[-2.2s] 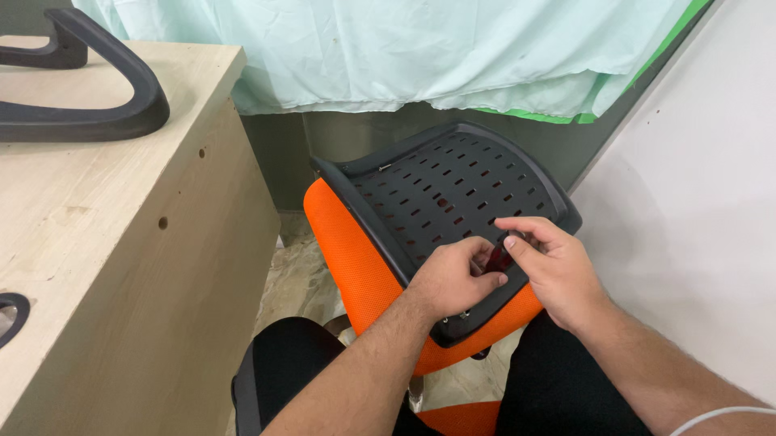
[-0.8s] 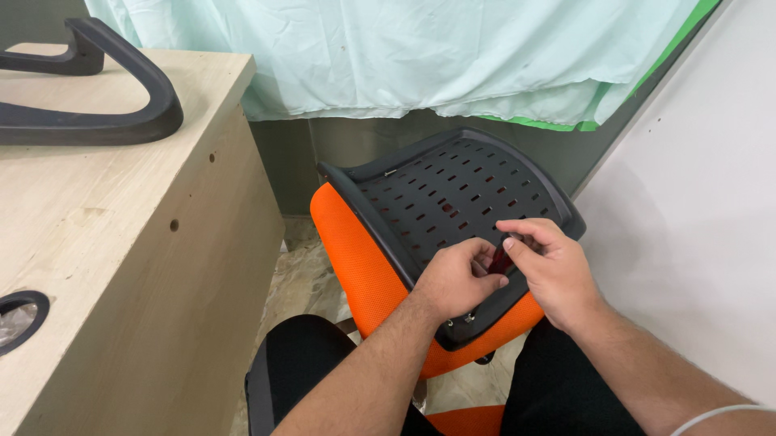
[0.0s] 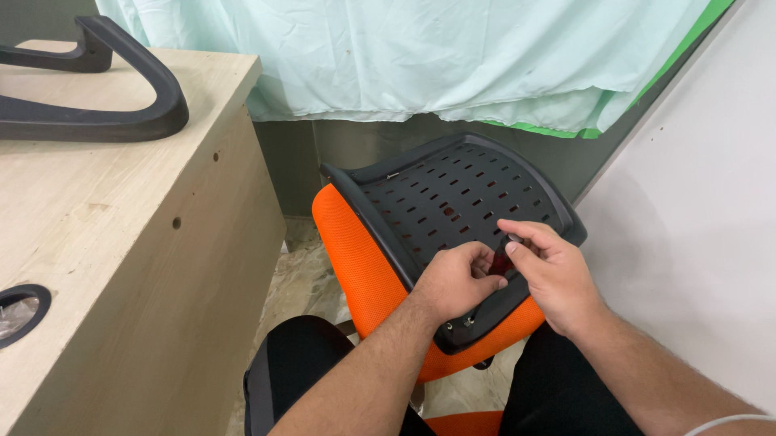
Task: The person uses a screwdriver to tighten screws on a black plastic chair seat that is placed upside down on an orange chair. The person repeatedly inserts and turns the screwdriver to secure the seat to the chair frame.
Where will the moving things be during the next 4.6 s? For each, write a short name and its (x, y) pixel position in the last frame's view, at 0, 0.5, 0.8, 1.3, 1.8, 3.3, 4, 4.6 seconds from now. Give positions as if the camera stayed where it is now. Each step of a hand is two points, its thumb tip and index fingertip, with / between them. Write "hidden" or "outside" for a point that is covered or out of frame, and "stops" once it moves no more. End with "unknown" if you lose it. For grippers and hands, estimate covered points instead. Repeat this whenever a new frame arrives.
right hand: (512, 247)/(500, 227) (520, 247)/(502, 227) (520, 248)/(502, 228) (517, 244)/(502, 223) (509, 245)/(497, 231) (512, 246)/(500, 230) (521, 247)/(504, 228) (530, 259)/(515, 240)

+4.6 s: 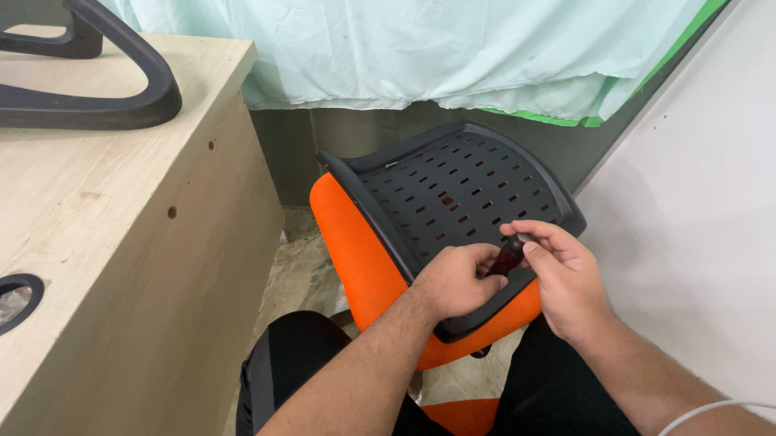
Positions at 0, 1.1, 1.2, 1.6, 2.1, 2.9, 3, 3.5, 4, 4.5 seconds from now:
left hand: (506, 283)/(504, 260) (503, 282)/(494, 263) (500, 269)/(505, 250) (504, 283)/(498, 263) (500, 282)/(499, 260) (500, 287)/(487, 262) (500, 281)/(499, 259) (502, 282)/(495, 254) (501, 287)/(490, 266) (501, 272)/(500, 251)
right hand: (528, 247)/(514, 229) (523, 248)/(514, 229) (532, 249)/(514, 230) (523, 247)/(508, 234) (529, 246)/(514, 224) (513, 244)/(499, 229) (522, 244)/(502, 226) (518, 241)/(509, 222) (515, 245)/(505, 228) (527, 242)/(514, 223)

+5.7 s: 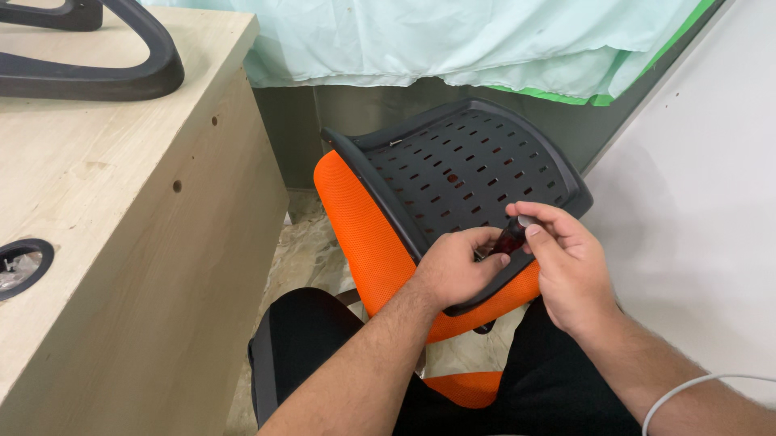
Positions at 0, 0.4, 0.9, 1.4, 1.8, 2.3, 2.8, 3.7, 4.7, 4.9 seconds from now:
red and black screwdriver: (508, 241) (508, 246) (505, 246) (506, 239) (506, 241) (506, 239) (507, 232) (475, 229) (439, 222) (437, 221)
left hand: (508, 260)/(507, 241) (513, 267)/(502, 246) (512, 267)/(501, 247) (509, 260)/(502, 238) (511, 261)/(503, 236) (505, 261)/(496, 243) (519, 244)/(521, 220) (493, 251)/(473, 233) (461, 233)/(446, 226) (462, 228)/(445, 220)
right hand: (529, 228)/(516, 210) (522, 230)/(514, 212) (520, 234)/(512, 214) (526, 227)/(511, 209) (520, 226)/(513, 207) (518, 230)/(510, 208) (526, 227)/(511, 205) (496, 252)/(477, 232) (467, 275)/(478, 277) (471, 282)/(469, 279)

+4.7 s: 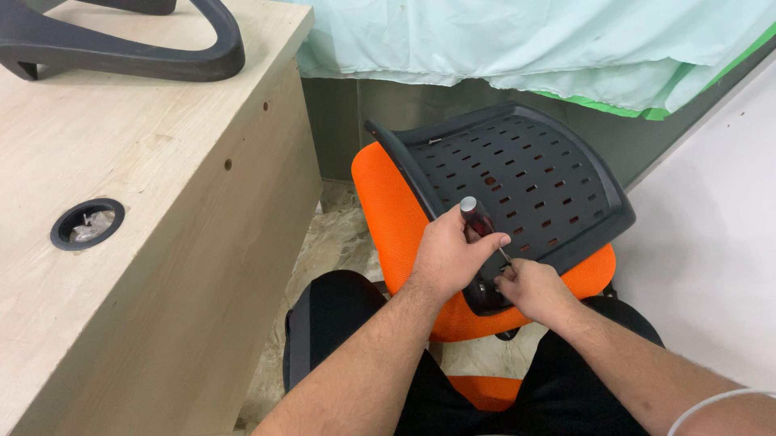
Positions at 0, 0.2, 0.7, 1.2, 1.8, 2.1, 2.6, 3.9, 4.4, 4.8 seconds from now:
right hand: (500, 284)/(512, 288) (504, 291)/(503, 288) (505, 290)/(502, 291) (508, 295)/(505, 292) (507, 291)/(496, 281) (508, 286)/(512, 288) (511, 287)/(521, 292) (513, 282)/(528, 295) (522, 289)/(526, 294) (518, 296)/(518, 287)

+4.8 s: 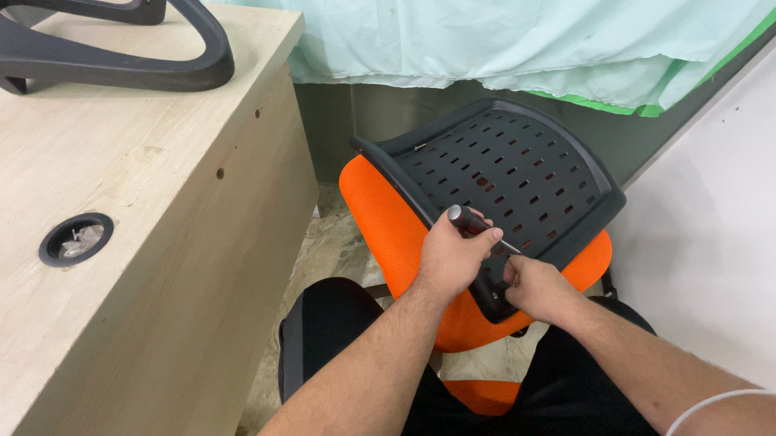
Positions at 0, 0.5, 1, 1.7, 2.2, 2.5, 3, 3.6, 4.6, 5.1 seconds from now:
red and black screwdriver: (477, 226) (476, 226) (439, 209) (426, 202) (417, 203) (424, 206) (491, 228) (523, 228) (468, 220) (514, 217)
black perforated plastic chair seat: (487, 194) (487, 194) (487, 194) (479, 195) (473, 194) (473, 195) (471, 182) (469, 179) (455, 175) (455, 187)
orange swivel chair: (399, 248) (399, 248) (399, 248) (416, 289) (408, 290) (413, 291) (415, 258) (447, 267) (454, 278) (488, 281)
left hand: (498, 233)/(484, 224) (498, 233)/(482, 224) (460, 209)/(447, 211) (450, 203)/(436, 202) (442, 201)/(426, 201) (450, 203)/(435, 201) (509, 232)/(497, 228) (543, 231)/(527, 224) (433, 245)/(431, 217) (466, 249)/(470, 237)
right hand: (514, 296)/(513, 286) (517, 285)/(515, 284) (494, 250)/(483, 246) (454, 260)/(456, 228) (446, 261)/(446, 224) (455, 264)/(454, 228) (523, 275)/(515, 245) (538, 254)/(545, 217) (463, 231)/(460, 209) (509, 230)/(512, 215)

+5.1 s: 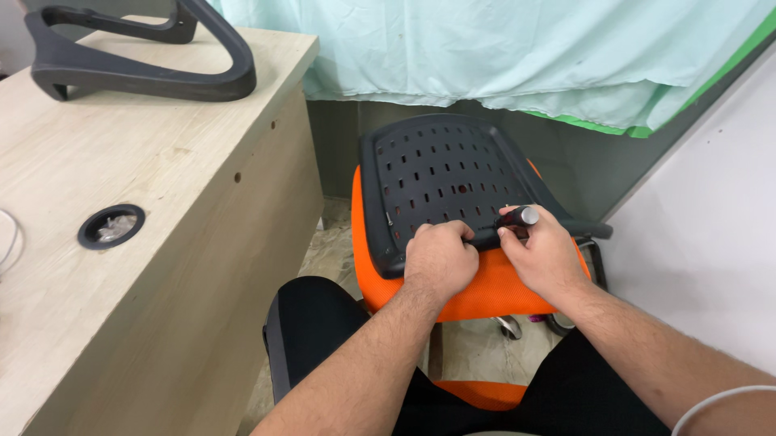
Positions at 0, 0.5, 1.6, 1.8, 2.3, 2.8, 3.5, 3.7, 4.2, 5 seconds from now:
red and black screwdriver: (508, 220) (547, 234) (537, 258) (534, 258) (529, 270) (532, 265) (557, 242) (553, 243) (553, 247) (553, 219)
black perforated plastic chair seat: (453, 190) (434, 214) (441, 208) stops
orange swivel chair: (483, 276) (411, 294) (422, 297) stops
left hand: (463, 249)/(466, 239) (518, 281)/(520, 251) (506, 278)/(493, 250) (502, 268)/(519, 249) (502, 263)/(508, 265) (501, 270)/(502, 269) (500, 281)/(503, 271) (505, 283)/(507, 272) (504, 285)/(515, 275) (509, 287)/(505, 281)
right hand: (504, 232)/(506, 219) (540, 240)/(542, 223) (540, 277)/(538, 267) (527, 270)/(521, 261) (523, 283)/(508, 272) (526, 278)/(512, 267) (549, 249)/(541, 242) (546, 251)/(541, 243) (541, 252)/(535, 246) (555, 225)/(592, 168)

